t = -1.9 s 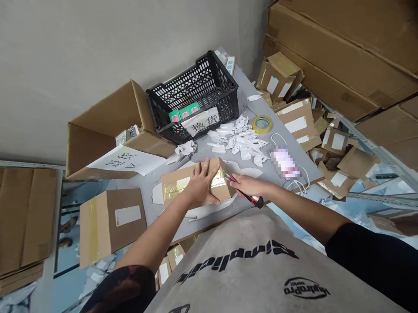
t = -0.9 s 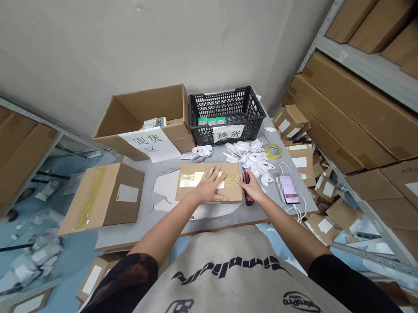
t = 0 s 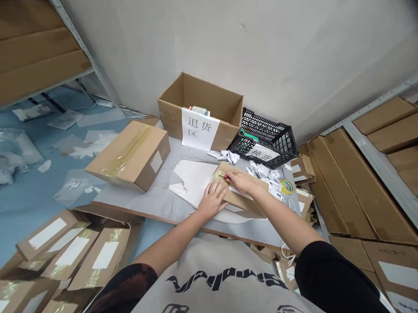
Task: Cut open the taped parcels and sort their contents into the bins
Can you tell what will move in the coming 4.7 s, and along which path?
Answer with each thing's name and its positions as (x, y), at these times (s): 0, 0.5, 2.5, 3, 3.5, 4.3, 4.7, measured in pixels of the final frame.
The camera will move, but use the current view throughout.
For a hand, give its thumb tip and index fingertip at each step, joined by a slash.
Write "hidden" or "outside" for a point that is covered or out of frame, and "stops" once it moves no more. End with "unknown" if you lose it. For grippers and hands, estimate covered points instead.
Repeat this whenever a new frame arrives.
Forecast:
small cardboard parcel: (236, 191) (235, 191) (240, 193) (242, 194) stops
red and black utility knife: (228, 178) (225, 177) (249, 188) hidden hidden (279, 203) (283, 201)
right hand: (226, 179)/(227, 178) (225, 180)/(225, 177) (251, 194)/(247, 189) (268, 200)/(261, 196) unknown

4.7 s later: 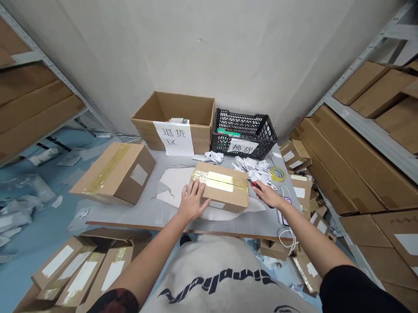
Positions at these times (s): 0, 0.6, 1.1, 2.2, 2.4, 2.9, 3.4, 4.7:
small cardboard parcel: (219, 187) (219, 186) (219, 186) (220, 180) (220, 180) (221, 178) (218, 187) (219, 188)
red and black utility knife: (255, 186) (247, 183) (242, 176) (248, 160) (259, 193) (254, 210) stops
left hand: (208, 199)/(206, 183) (218, 196)/(219, 183) (217, 197)/(220, 185) (218, 203)/(219, 178) (218, 205)/(219, 180) (215, 197)/(219, 185) (211, 218)/(213, 211) (197, 207)/(199, 184)
right hand: (253, 187)/(253, 189) (241, 188)/(244, 183) (236, 187)/(238, 177) (244, 164)/(246, 162) (255, 183)/(257, 184) (258, 190)/(256, 189) (231, 215)/(236, 191) (232, 176)/(236, 165)

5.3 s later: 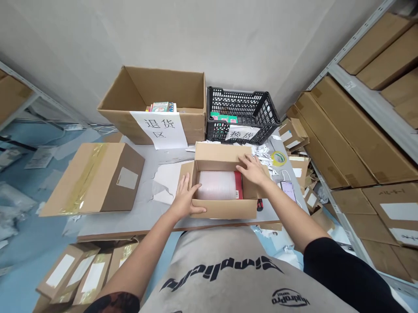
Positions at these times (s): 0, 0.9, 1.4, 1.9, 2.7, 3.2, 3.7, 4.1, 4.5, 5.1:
small cardboard parcel: (223, 184) (221, 184) (221, 181) (220, 181) (219, 189) (226, 189) (224, 193) (225, 201) stops
red paperback book: (231, 184) (233, 179) (231, 179) (227, 182) (222, 167) (239, 162) (252, 153) (221, 172) (232, 169) (234, 168)
white foam wrap: (216, 185) (214, 186) (213, 185) (210, 183) (195, 185) (207, 199) (261, 209) stops
left hand: (204, 210)/(201, 186) (204, 211)/(200, 183) (204, 210)/(200, 184) (204, 209)/(200, 185) (204, 212)/(199, 189) (205, 214)/(198, 193) (205, 202)/(200, 187) (212, 179)/(215, 164) (223, 175)/(218, 158) (209, 165)/(210, 170)
right hand: (238, 168)/(239, 158) (219, 178)/(239, 178) (221, 175)/(237, 177) (228, 168)/(228, 174) (235, 165)/(232, 160) (263, 150)/(254, 143) (291, 142)/(279, 128) (232, 209)/(224, 199) (250, 169)/(243, 162) (251, 170)/(246, 164)

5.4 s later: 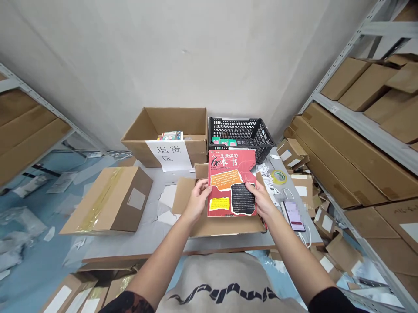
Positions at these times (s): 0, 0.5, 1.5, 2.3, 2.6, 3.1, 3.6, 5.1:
red paperback book: (232, 183) (217, 178) (224, 183) (218, 175) (225, 173) (232, 197) (227, 210) (221, 184)
left hand: (212, 186)/(212, 181) (227, 194)/(225, 178) (215, 184)/(211, 177) (215, 181)/(214, 170) (215, 181)/(213, 173) (211, 198)/(218, 188) (205, 205)/(212, 195) (230, 195)/(223, 168)
right hand: (247, 184)/(244, 178) (217, 208)/(218, 185) (238, 185)/(237, 172) (239, 183)/(246, 161) (244, 183)/(242, 169) (251, 197)/(248, 186) (249, 203)/(242, 193) (228, 195)/(223, 174)

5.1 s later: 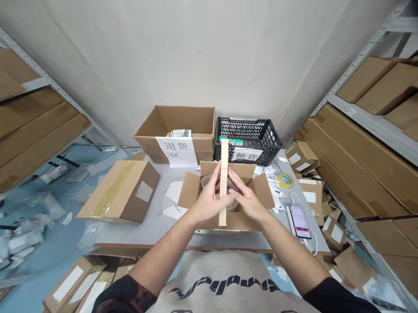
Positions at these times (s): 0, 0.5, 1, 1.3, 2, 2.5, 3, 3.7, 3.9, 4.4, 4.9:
red paperback book: (224, 181) (231, 174) (239, 170) (222, 170) (237, 177) (218, 179) (191, 175) (191, 129) (185, 105) (182, 128) (180, 138)
left hand: (232, 192)/(227, 165) (211, 166)/(217, 164) (226, 182)/(221, 165) (220, 178)/(218, 165) (248, 190)/(232, 168) (199, 175)/(221, 172) (154, 171)/(183, 165) (141, 128)/(147, 123) (152, 107)/(150, 106) (167, 125)/(164, 122) (167, 119)/(167, 117)
right hand: (231, 192)/(227, 172) (253, 166)/(238, 168) (244, 173)/(257, 151) (249, 174)/(246, 164) (266, 172)/(258, 172) (240, 166)/(234, 164) (175, 167)/(169, 167) (169, 109)/(178, 105) (176, 105)/(180, 99) (178, 118)/(179, 117) (170, 121)/(171, 118)

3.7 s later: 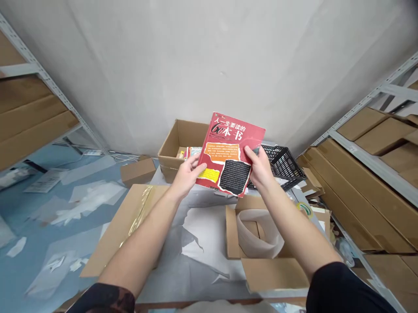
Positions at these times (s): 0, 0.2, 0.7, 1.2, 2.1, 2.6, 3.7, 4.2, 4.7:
small cardboard parcel: (268, 241) (268, 241) (268, 241) (268, 241) (252, 251) (337, 183) (318, 194) stops
red paperback book: (228, 155) (218, 127) (201, 145) (198, 156) (199, 149) stops
white foam wrap: (259, 233) (259, 233) (259, 233) (259, 233) (254, 239) (347, 178) hidden hidden (333, 195)
larger yellow-taped cardboard parcel: (127, 228) (127, 228) (127, 228) (127, 228) (127, 228) (127, 228) (144, 228) (156, 229) (240, 226)
left hand: (207, 162)/(203, 152) (205, 134)/(201, 131) (198, 145)/(192, 142) (199, 140)/(197, 136) unknown
right hand: (246, 147)/(247, 140) (229, 133)/(231, 127) (208, 139)/(209, 137) (203, 142)/(204, 139) (316, 248)/(307, 247) outside/(400, 225) (182, 222)/(177, 211) (168, 240)/(170, 224) (260, 223)/(256, 211)

